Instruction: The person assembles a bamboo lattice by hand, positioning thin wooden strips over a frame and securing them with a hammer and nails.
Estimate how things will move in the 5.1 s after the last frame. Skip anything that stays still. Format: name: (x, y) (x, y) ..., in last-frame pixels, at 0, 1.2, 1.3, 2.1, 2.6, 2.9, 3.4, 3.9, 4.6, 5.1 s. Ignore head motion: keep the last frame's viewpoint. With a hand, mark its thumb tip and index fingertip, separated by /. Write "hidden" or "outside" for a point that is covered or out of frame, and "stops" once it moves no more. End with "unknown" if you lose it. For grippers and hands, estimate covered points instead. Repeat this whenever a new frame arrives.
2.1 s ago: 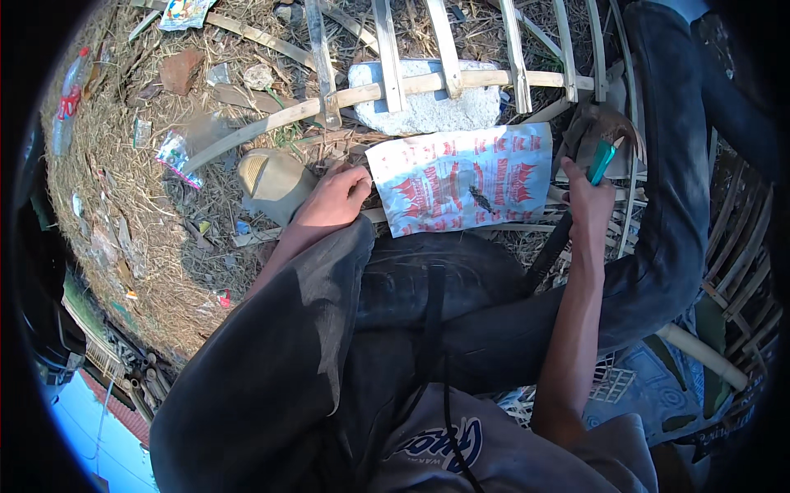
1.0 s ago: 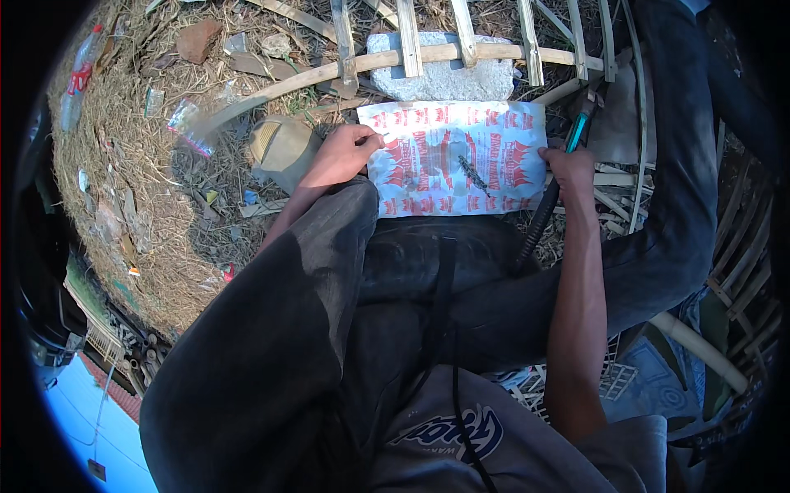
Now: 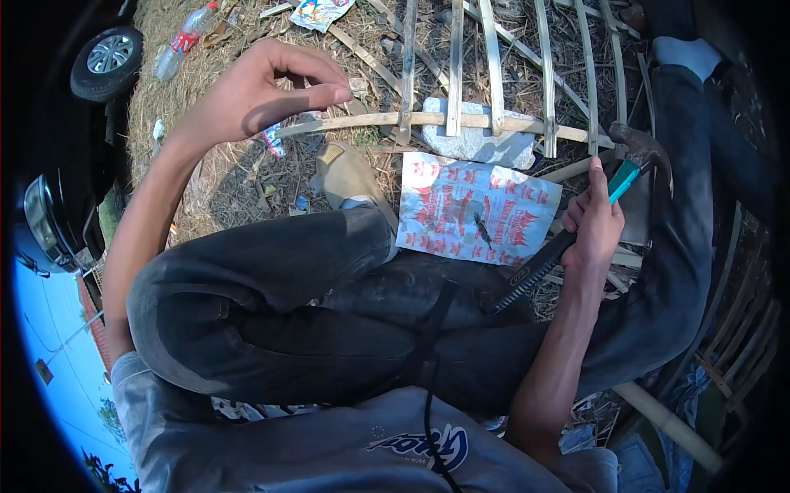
claw hammer with teal and black handle: (610, 195) (533, 158) (539, 151) (498, 167) (471, 142) (430, 123) (395, 69) (423, 80) (467, 101) (505, 138)
left hand: (354, 100)/(355, 96) (489, 151)/(489, 145) (472, 132)/(468, 123) (344, 386)/(347, 384) (353, 393)/(356, 391) (345, 371)/(348, 370) (176, 164)/(176, 153) (268, 4)/outside (463, 46)/(453, 41) (468, 118)/(485, 111)
right hand: (598, 163)/(594, 192) (507, 139)/(510, 154) (515, 132)/(515, 152) (466, 162)/(488, 175) (440, 138)/(468, 139) (416, 128)/(427, 138) (385, 80)/(405, 93) (315, 7)/(351, 9) (448, 55)/(452, 75) (494, 107)/(481, 122)

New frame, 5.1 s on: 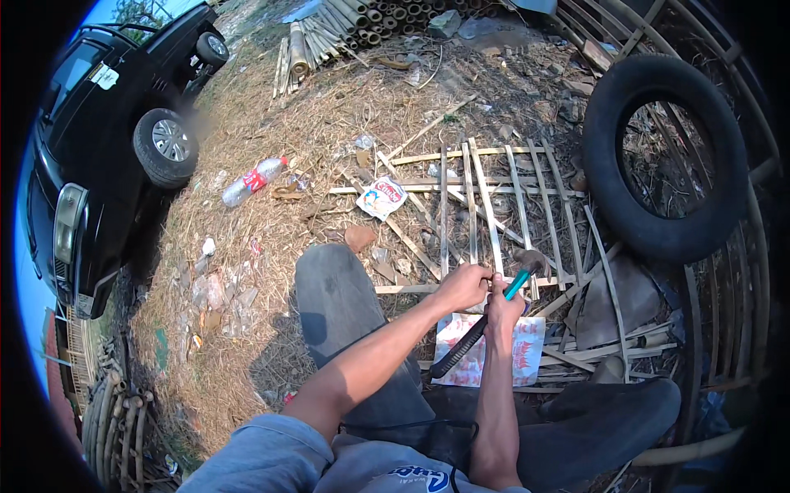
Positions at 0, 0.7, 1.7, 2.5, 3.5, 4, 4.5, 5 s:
claw hammer with teal and black handle: (509, 293) (487, 286) (483, 297) (493, 293) (502, 292) (502, 289) stops
left hand: (487, 283)/(496, 278) (467, 271)/(476, 274) (475, 281)/(488, 288) (477, 264)/(489, 265) (475, 293)/(472, 285) stops
right hand: (501, 274)/(493, 286) (476, 273)/(476, 282) (476, 290)/(477, 297) (479, 279)/(480, 282) (485, 284)/(484, 288) stops

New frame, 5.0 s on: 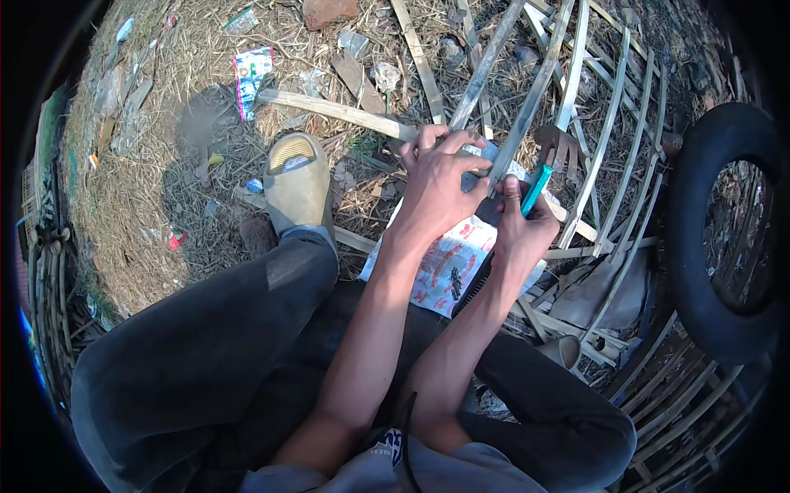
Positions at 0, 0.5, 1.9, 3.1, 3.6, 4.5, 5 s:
claw hammer with teal and black handle: (531, 200) (527, 198) (531, 201) (530, 201) (519, 195) (512, 196) (504, 194)
left hand: (484, 185)/(486, 168) (484, 185)/(486, 170) (485, 185)/(486, 171) (483, 186)/(486, 170) (482, 187)/(483, 170) (470, 182)/(478, 173) (464, 181)/(473, 177)
right hand: (510, 175)/(505, 183) (509, 175)/(501, 182) (509, 178)/(504, 188) (509, 175)/(503, 184) (499, 171)/(497, 181) (486, 174)/(487, 187) (481, 174)/(482, 193)

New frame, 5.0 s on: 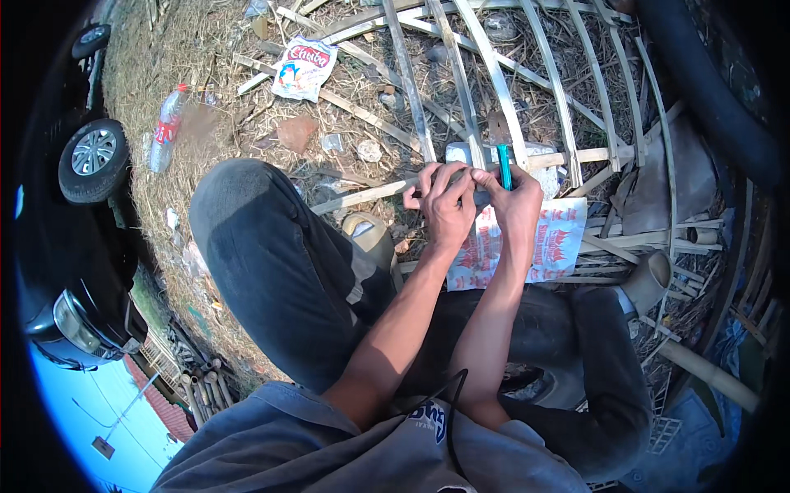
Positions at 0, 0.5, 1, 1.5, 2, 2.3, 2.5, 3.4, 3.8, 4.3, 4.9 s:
claw hammer with teal and black handle: (505, 170) (507, 178) (513, 185) (537, 190) (538, 215) (535, 207) (539, 206) (525, 205) (533, 204) stops
left hand: (470, 181)/(473, 175) (476, 178)/(481, 171) (481, 168)/(483, 167) (483, 175)/(485, 169) (475, 185)/(482, 173) (478, 181)/(484, 171) (480, 177)/(484, 172) (476, 175)/(484, 170) (480, 176)/(486, 171) (496, 182)/(491, 162) (493, 182)/(492, 163)
right hand: (475, 170)/(490, 180) (486, 171)/(498, 183) (509, 197)/(505, 215) (524, 197)/(540, 226) (520, 220)/(524, 216) (525, 216)/(524, 211) (520, 213)/(524, 204) (524, 212)/(525, 205) (523, 212)/(528, 216) (530, 213)/(532, 208) (526, 210)/(527, 203)

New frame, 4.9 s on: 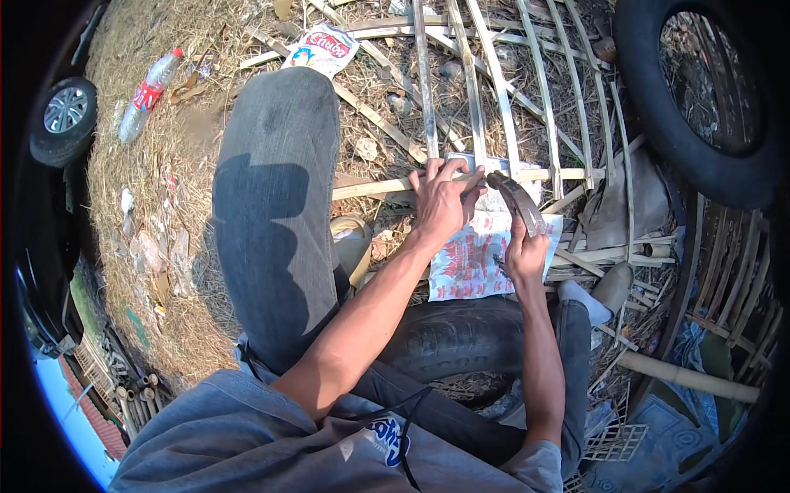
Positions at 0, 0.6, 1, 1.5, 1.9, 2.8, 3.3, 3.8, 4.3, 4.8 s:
left hand: (483, 192)/(485, 174) (477, 191)/(480, 165) (476, 191)/(485, 157) (477, 188)/(487, 156) (480, 188)/(485, 156) (477, 194)/(482, 161) (479, 192)/(486, 158) (481, 195)/(485, 157) (474, 195)/(488, 156) (481, 196)/(485, 143)
right hand: (514, 217)/(511, 213) (515, 215)/(512, 213) (512, 220)/(508, 221) (512, 218)/(507, 221) (520, 220)/(513, 214) (506, 232)/(503, 227) (511, 227)/(509, 226) (521, 220)/(517, 216) (512, 215)/(510, 216) (518, 209)/(516, 217)

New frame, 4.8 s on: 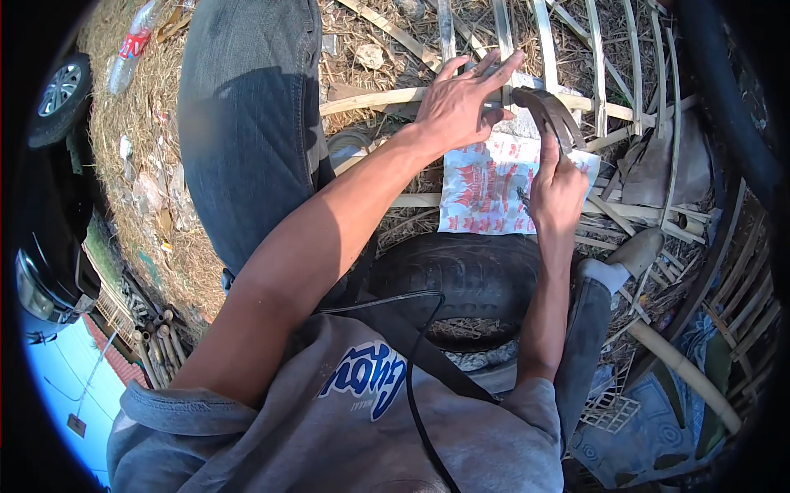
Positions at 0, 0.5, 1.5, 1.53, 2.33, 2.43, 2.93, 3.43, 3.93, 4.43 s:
claw hammer with teal and black handle: (552, 129) (541, 129) (673, 149) (678, 151) (660, 165) (626, 130) (559, 93) (555, 92) (539, 45) (497, 69)
bamboo lattice panel: (547, 47) (547, 47) (555, 43) (562, 41) (583, 23) (566, 5) (572, 17) outside outside outside
left hand: (510, 117)/(519, 56) (509, 121)/(514, 57) (486, 107)/(434, 86) (489, 110)/(435, 97) (595, 172)/(552, 159) (582, 153)/(556, 152) outside outside outside (447, 11)/(462, 1)
right hand: (554, 140)/(550, 149) (540, 147)/(542, 149) (692, 139)/(639, 178) (701, 144)/(642, 180) (661, 135)/(629, 175) (625, 99)/(599, 143) (538, 98)/(554, 102) (543, 96)/(555, 93) (538, 61)/(554, 47) (486, 68)/(510, 73)

